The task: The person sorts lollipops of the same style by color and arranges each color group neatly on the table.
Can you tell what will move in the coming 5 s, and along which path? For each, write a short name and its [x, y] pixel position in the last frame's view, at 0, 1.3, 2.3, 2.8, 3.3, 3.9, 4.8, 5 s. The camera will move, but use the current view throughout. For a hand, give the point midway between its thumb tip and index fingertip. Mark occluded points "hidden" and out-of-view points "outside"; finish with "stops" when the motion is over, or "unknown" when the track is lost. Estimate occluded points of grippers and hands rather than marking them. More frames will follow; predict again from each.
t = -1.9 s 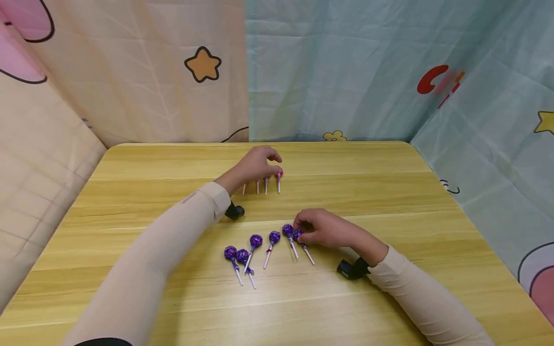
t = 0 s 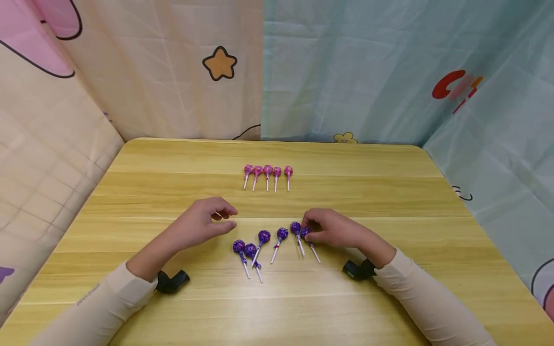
purple lollipop: [310, 243] [310, 243] [307, 238] [296, 224] [283, 209] [269, 198] [250, 192] [249, 193]
left hand: [233, 221] [238, 248] stops
right hand: [302, 235] [302, 235] [300, 231] [289, 217] [276, 203] [264, 191] [244, 184] [243, 185]

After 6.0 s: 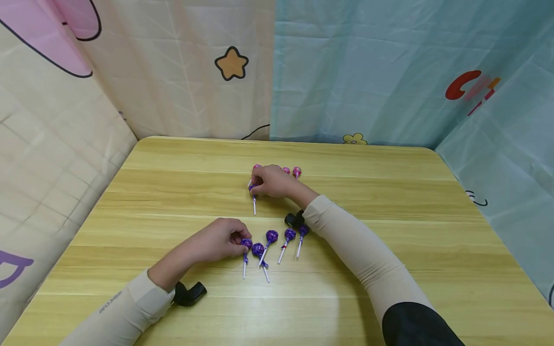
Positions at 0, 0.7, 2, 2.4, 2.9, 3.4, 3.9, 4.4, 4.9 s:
purple lollipop: [246, 255] [245, 255] [244, 244] [247, 227] [259, 207] [267, 199] [267, 194] [266, 197] [264, 199]
left hand: [246, 249] [246, 249] [243, 236] [245, 220] [255, 202] [263, 194] stops
right hand: [250, 189] [249, 190] [282, 192] [291, 203] [295, 217] [299, 223] [299, 226] stops

